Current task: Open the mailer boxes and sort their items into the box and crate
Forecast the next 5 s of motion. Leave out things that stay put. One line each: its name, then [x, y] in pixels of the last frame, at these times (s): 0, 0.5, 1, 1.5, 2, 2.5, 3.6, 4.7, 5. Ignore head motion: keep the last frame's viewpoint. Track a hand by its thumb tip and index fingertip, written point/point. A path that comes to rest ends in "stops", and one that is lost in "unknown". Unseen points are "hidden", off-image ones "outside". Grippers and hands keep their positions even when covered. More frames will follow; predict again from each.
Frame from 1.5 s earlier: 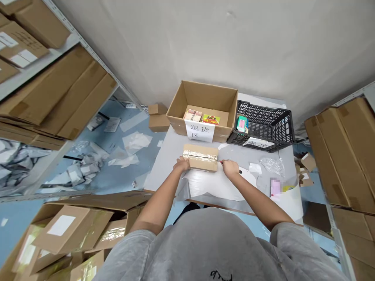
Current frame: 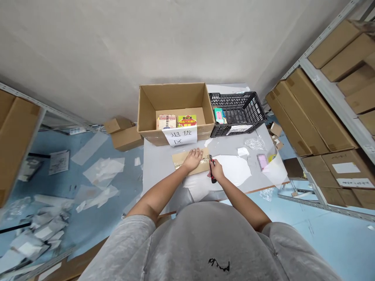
red and black utility knife: [212, 168] [210, 167] [213, 169] [211, 166] [219, 170] [213, 153] [217, 158] [214, 161] [217, 162]
left hand: [202, 158]/[204, 151] [204, 158]/[204, 152] [204, 156]/[203, 152] [204, 157]/[203, 153] [205, 157]/[204, 153] [208, 162]/[205, 157] [211, 163]/[207, 160] [191, 166]/[182, 167] [191, 168]/[174, 164]
right hand: [210, 161]/[209, 162] [208, 160]/[207, 162] [211, 162]/[209, 163] [209, 158]/[208, 159] [214, 160]/[214, 162] [206, 156]/[210, 153] [215, 162]/[213, 160] [207, 159]/[208, 157] [209, 163]/[212, 159]

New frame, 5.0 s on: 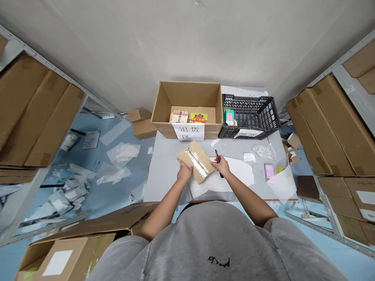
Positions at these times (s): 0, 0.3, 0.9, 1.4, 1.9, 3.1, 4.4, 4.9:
red and black utility knife: [219, 162] [218, 170] [217, 165] [217, 157] [211, 167] [210, 163] [220, 154] [220, 159]
left hand: [193, 164]/[179, 158] [194, 154]/[185, 144] [203, 159]/[201, 148] [204, 156]/[206, 147] [205, 156]/[206, 148] [207, 153]/[206, 147] [208, 157]/[210, 148] [213, 162]/[211, 158]
right hand: [211, 162]/[215, 159] [211, 166]/[216, 165] [207, 165]/[215, 164] [212, 158]/[217, 155] [210, 156]/[208, 159] [208, 153]/[207, 158] [212, 153]/[217, 153] [213, 154]/[218, 156]

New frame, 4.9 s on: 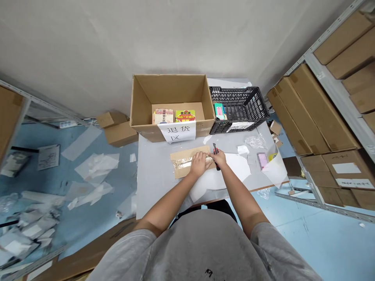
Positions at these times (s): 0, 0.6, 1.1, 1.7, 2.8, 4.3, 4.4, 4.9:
small taped cardboard mailer box: [192, 162] [192, 161] [192, 162] [192, 162] [194, 162] [190, 161] [192, 160] [194, 153]
red and black utility knife: [216, 156] [220, 162] [221, 166] [219, 166] [224, 172] [206, 148] [213, 149] [218, 156]
left hand: [210, 161]/[207, 157] [212, 160]/[207, 158] [211, 159]/[208, 159] [212, 161]/[209, 161] [213, 161]/[212, 160] [184, 164]/[174, 157] [179, 162]/[169, 159] [181, 160]/[180, 156]
right hand: [208, 153]/[213, 154] [216, 156]/[216, 155] [215, 161]/[213, 160] [215, 163]/[213, 163] [216, 168]/[215, 170] [203, 150]/[205, 149] [207, 151]/[211, 149] [210, 155]/[216, 153]

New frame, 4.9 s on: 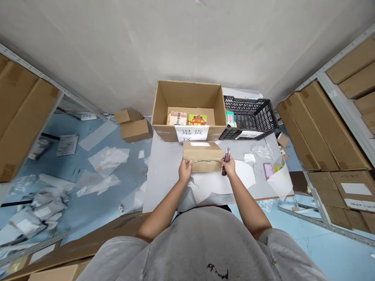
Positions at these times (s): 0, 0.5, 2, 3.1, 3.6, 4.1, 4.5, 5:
small taped cardboard mailer box: [203, 156] [201, 161] [205, 167] stops
red and black utility knife: [226, 161] [224, 171] [212, 166] [201, 169] [213, 168] [231, 167] [222, 168] [231, 167]
left hand: [191, 161]/[190, 157] [190, 172]/[187, 165] [197, 169]/[190, 162] [187, 170]/[187, 162] [187, 169]/[187, 162] unknown
right hand: [218, 160]/[223, 158] [217, 165]/[221, 166] [213, 168]/[209, 166] [199, 169]/[196, 167] [215, 169]/[210, 168] [229, 169]/[226, 166] [221, 168]/[217, 167] [230, 168]/[225, 169]

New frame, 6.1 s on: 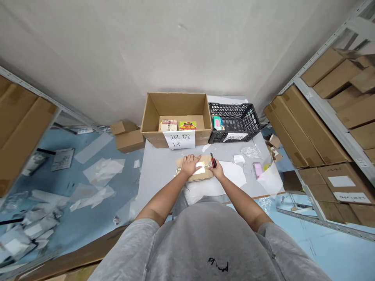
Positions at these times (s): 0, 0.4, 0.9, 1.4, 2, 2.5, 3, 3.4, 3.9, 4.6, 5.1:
red and black utility knife: [213, 162] [214, 162] [214, 164] [214, 166] [212, 170] [212, 168] [211, 178] [210, 174] stops
left hand: [201, 165]/[201, 156] [203, 167]/[202, 156] [202, 167]/[204, 157] [204, 166]/[209, 159] stops
right hand: [208, 167]/[211, 161] [208, 167]/[211, 163] [208, 167]/[212, 166] [209, 167]/[213, 165] [212, 172]/[213, 170] [209, 171]/[212, 168] [211, 171]/[217, 168] [209, 169]/[215, 166] [208, 167]/[214, 165] [208, 168]/[213, 165] [205, 168]/[211, 163]

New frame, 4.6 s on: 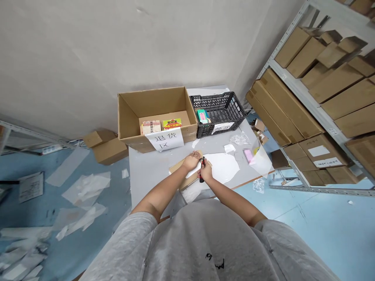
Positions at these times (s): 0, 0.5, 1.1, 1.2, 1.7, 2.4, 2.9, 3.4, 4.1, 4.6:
red and black utility knife: [202, 169] [201, 169] [212, 159] [209, 155] [205, 159] [205, 156] [210, 166] [210, 167] stops
left hand: [198, 159]/[200, 155] [197, 160]/[201, 156] [201, 161]/[200, 153] [202, 165]/[200, 154] [196, 166]/[191, 159] [202, 169]/[197, 163] [203, 166]/[198, 165] [203, 166]/[199, 165] stops
right hand: [201, 163]/[205, 159] [198, 163]/[203, 158] [208, 159]/[211, 155] [204, 158]/[208, 154] [198, 161]/[202, 159] [198, 158]/[202, 156] [207, 164]/[205, 160] [207, 167]/[204, 163] stops

